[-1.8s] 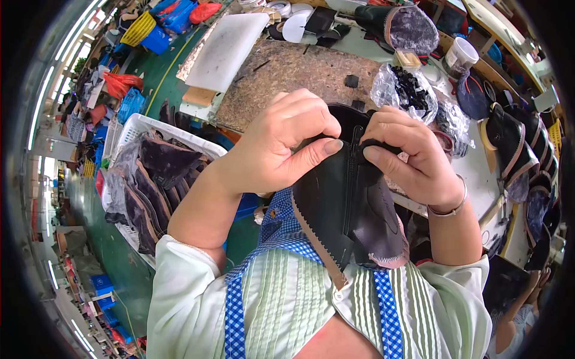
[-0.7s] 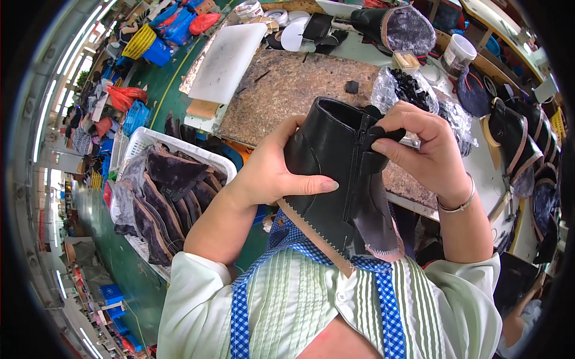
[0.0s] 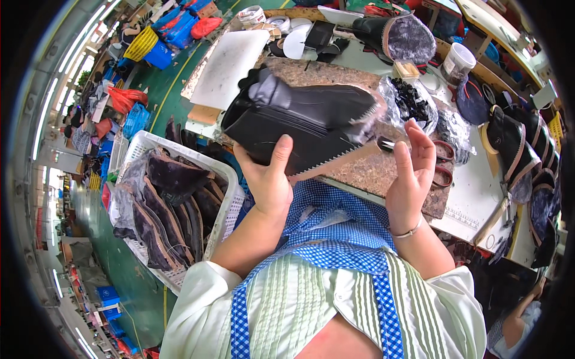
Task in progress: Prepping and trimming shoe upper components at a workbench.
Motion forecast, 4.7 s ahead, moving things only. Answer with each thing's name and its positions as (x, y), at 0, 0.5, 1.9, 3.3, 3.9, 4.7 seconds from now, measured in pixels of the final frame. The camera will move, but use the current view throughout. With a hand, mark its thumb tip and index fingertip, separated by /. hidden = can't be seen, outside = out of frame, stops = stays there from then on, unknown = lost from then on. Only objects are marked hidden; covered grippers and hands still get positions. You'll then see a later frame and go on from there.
black zippered boot upper: (301, 124) (325, 150) (343, 197) stops
left hand: (282, 138)/(254, 119) (264, 130)/(248, 103) (328, 160)/(341, 157) (343, 159)/(343, 152) (350, 157)/(348, 146) (336, 151)/(337, 145)
right hand: (388, 149)/(401, 128) (359, 164)/(353, 150) (372, 170)/(372, 165) (353, 176)/(347, 159) (359, 182)/(351, 157) (344, 176)/(347, 175)

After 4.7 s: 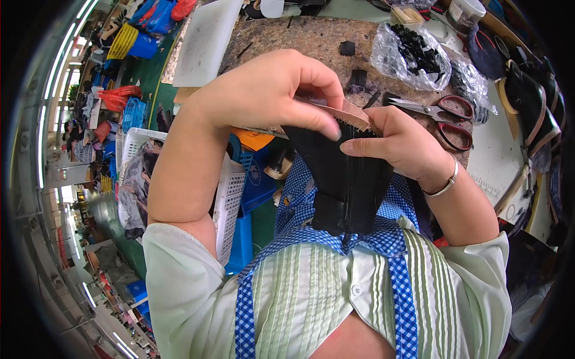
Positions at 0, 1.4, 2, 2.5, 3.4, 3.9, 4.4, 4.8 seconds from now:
left hand: (326, 119)/(327, 111) (344, 109)/(336, 110) (345, 105)/(341, 103) (345, 105)/(336, 99) (341, 114)/(339, 109) (346, 112)/(337, 106) (346, 101)/(339, 97) (344, 104)/(331, 96)
right hand: (342, 148)/(347, 144) (358, 137)/(350, 116) (352, 143)/(349, 117) (352, 142)/(343, 114) (351, 155)/(346, 122) (350, 158)/(344, 119) (344, 156)/(344, 119) (348, 147)/(342, 120)

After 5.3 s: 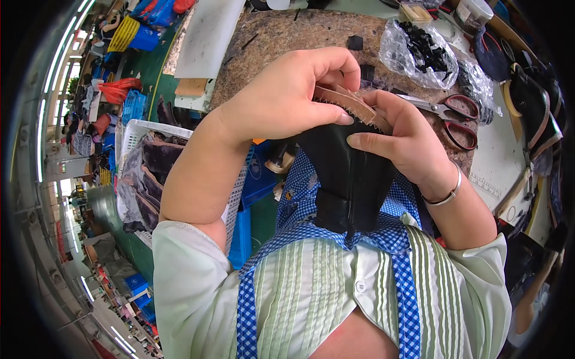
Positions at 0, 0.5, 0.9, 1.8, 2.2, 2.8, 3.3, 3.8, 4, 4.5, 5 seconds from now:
black zippered boot upper: (349, 166) (346, 173) (346, 185) (346, 192) (360, 181) (367, 169) (363, 180) (369, 171) (371, 176) (378, 188) (375, 190)
red-handled scissors: (446, 114) (446, 114) (446, 114) (446, 114) (446, 114) (446, 114) (446, 114) (437, 118) (438, 124) (432, 150) (420, 153)
left hand: (340, 120)/(352, 90) (342, 114)/(348, 91) (351, 106)/(353, 94) (363, 101)/(374, 90) (328, 129)/(330, 116) (326, 145)/(329, 137) (346, 137)/(341, 117) (353, 131)/(358, 108) (352, 138)/(363, 122) (357, 133)/(382, 134) (367, 128)/(389, 131)
right hand: (348, 139)/(350, 109) (343, 146)/(339, 127) (341, 148)/(335, 130) (351, 149)/(354, 140) (379, 131)/(387, 96) (395, 130)/(403, 122) (388, 174)/(395, 167) (466, 133)/(460, 104) (461, 138)/(460, 113) (441, 181)/(455, 143) (426, 198)/(434, 152)

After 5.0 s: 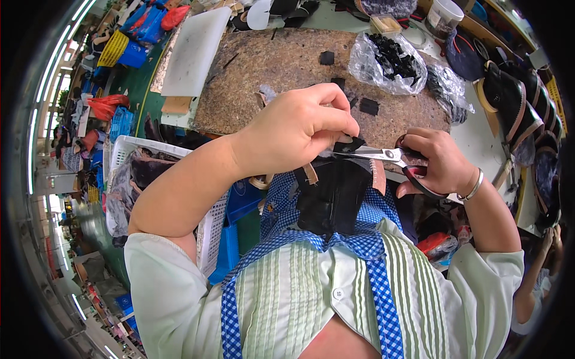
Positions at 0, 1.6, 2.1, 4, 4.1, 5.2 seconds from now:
black zippered boot upper: (336, 187) outside hidden outside stops
black boot upper with grey fur lining: hidden hidden hidden (129, 229) (129, 243) hidden
red-handled scissors: (395, 157) (428, 132) stops
white plastic basket of boot uppers: (151, 188) (151, 188) (151, 188) (153, 201) (158, 203) (171, 214)
left hand: (332, 134)/(353, 135) (94, 226)/(91, 225) (170, 275)/(175, 271) (119, 237)/(119, 237) (110, 246)/(111, 249) unknown
right hand: (399, 197)/(404, 153) outside (272, 1)/outside (243, 142)/(235, 130) (250, 146)/(242, 130) (211, 161)/(216, 150)

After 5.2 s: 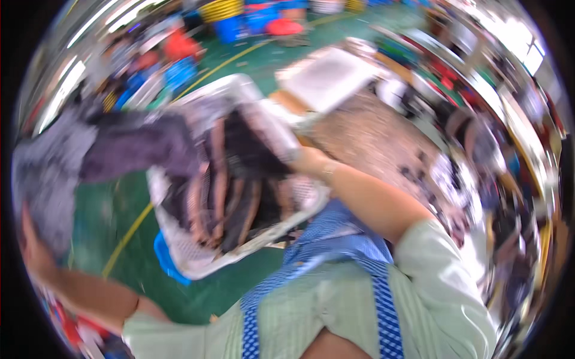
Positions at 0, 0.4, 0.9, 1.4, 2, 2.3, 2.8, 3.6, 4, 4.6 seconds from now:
black boot upper with grey fur lining: hidden hidden (382, 189) (385, 187) (385, 187) (384, 184) (405, 188) (416, 193) (396, 183) (401, 186)
white plastic basket of boot uppers: (232, 180) (273, 165) stops
small black zipper slider: hidden hidden hidden hidden (468, 176) (459, 182) (412, 188) hidden hidden (404, 188)
right hand: (293, 167)/(299, 163) (377, 163)/(372, 160) (453, 190)/(455, 185) (453, 191)/(454, 186) (473, 175)/(469, 168) (461, 185)/(457, 174) (417, 191)/(414, 185) (399, 201)/(397, 204) (399, 182)/(399, 182) (408, 192)/(407, 184)

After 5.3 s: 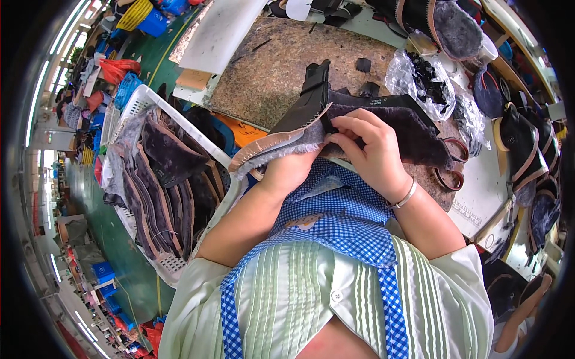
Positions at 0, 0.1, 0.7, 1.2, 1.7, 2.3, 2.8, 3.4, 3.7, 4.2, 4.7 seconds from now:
black boot upper with grey fur lining: (328, 121) (328, 121) (341, 126) (312, 121) (329, 121) (320, 127) (320, 130) (317, 128) (315, 129) (321, 129) (316, 139)
small black zipper slider: (331, 131) (330, 131) (335, 135) (332, 132) (347, 135) (347, 145) (350, 156) (348, 153) (348, 152) hidden hidden
left hand: (325, 139)/(325, 117) (326, 142)/(327, 122) (324, 141)/(323, 132) (329, 135)/(341, 127) (342, 145)/(344, 137) (317, 161)/(322, 152) (346, 156)/(347, 143) (339, 149)/(344, 134) (342, 150)/(344, 125) (342, 151)/(347, 129) (350, 168)/(361, 151)
right hand: (334, 138)/(334, 122) (333, 136)/(333, 124) (422, 161)/(438, 139) (375, 143)/(370, 136) (398, 138)/(403, 127) (378, 143)/(371, 138) (364, 144)/(360, 131) (363, 142)/(360, 130) (361, 147)/(359, 138) (365, 164)/(367, 146) (374, 161)/(373, 149)

